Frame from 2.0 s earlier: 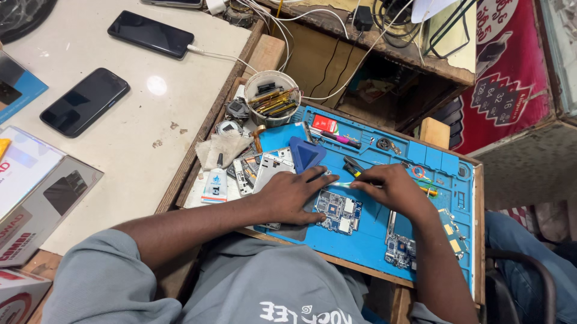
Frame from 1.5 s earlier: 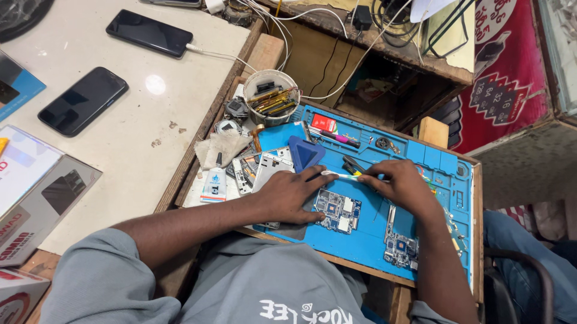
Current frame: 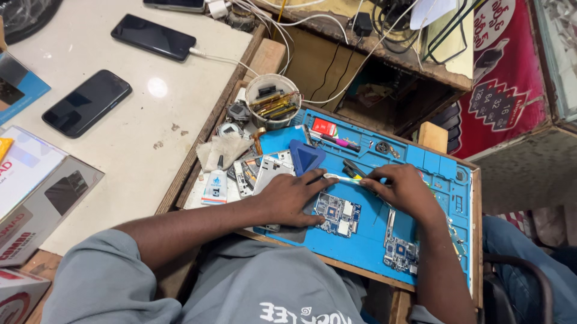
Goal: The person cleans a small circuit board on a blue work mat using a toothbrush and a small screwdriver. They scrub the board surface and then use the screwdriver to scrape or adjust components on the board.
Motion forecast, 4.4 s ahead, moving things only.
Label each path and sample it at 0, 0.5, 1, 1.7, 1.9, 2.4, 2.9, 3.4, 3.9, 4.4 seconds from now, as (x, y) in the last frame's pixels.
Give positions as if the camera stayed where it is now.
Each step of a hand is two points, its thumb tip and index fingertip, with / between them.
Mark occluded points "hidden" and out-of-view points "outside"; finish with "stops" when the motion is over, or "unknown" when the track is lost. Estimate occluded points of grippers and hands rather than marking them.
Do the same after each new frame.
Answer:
white and green toothbrush: (350, 181) (354, 182) (341, 196) (345, 186) (346, 183) (344, 187) (350, 184) (345, 187) (350, 183) (349, 181)
right hand: (364, 185)/(367, 182) (366, 185)/(368, 182) (356, 198)/(357, 194) (358, 189)/(361, 184) (357, 187)/(360, 182) (358, 190)/(362, 185) (360, 187)/(363, 182) (360, 190)/(362, 184) (361, 186)/(362, 181) (366, 185)/(367, 180)

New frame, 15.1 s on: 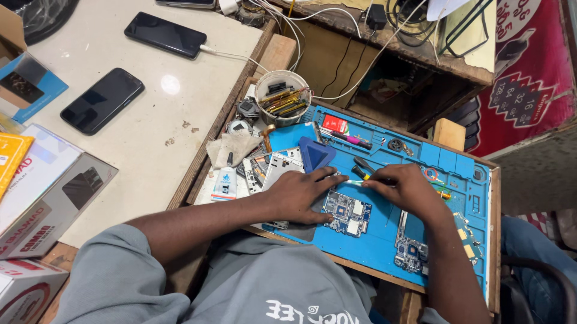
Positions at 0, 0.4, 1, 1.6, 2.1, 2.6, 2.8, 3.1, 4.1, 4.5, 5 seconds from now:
white and green toothbrush: (355, 183) (355, 179) (362, 180) (357, 179) (351, 190) (360, 182) (351, 209) (347, 210) (366, 208) (383, 199) (373, 225)
left hand: (327, 223)/(342, 176) (327, 222)/(342, 176) (328, 222)/(342, 176) (328, 223)/(342, 176) (328, 222)/(345, 175) (328, 222)/(343, 177) (329, 222)/(343, 176) (329, 222)/(343, 177) (329, 219)/(338, 190) (329, 212)/(337, 182) (335, 221)/(343, 191)
right hand: (368, 187)/(371, 182) (368, 185)/(373, 180) (377, 184)/(378, 180) (370, 183)/(373, 179) (366, 195)/(370, 190) (374, 187)/(378, 183) (370, 209)/(370, 202) (367, 210)/(370, 204) (389, 206)/(394, 198) (397, 198)/(405, 189) (395, 220)/(398, 211)

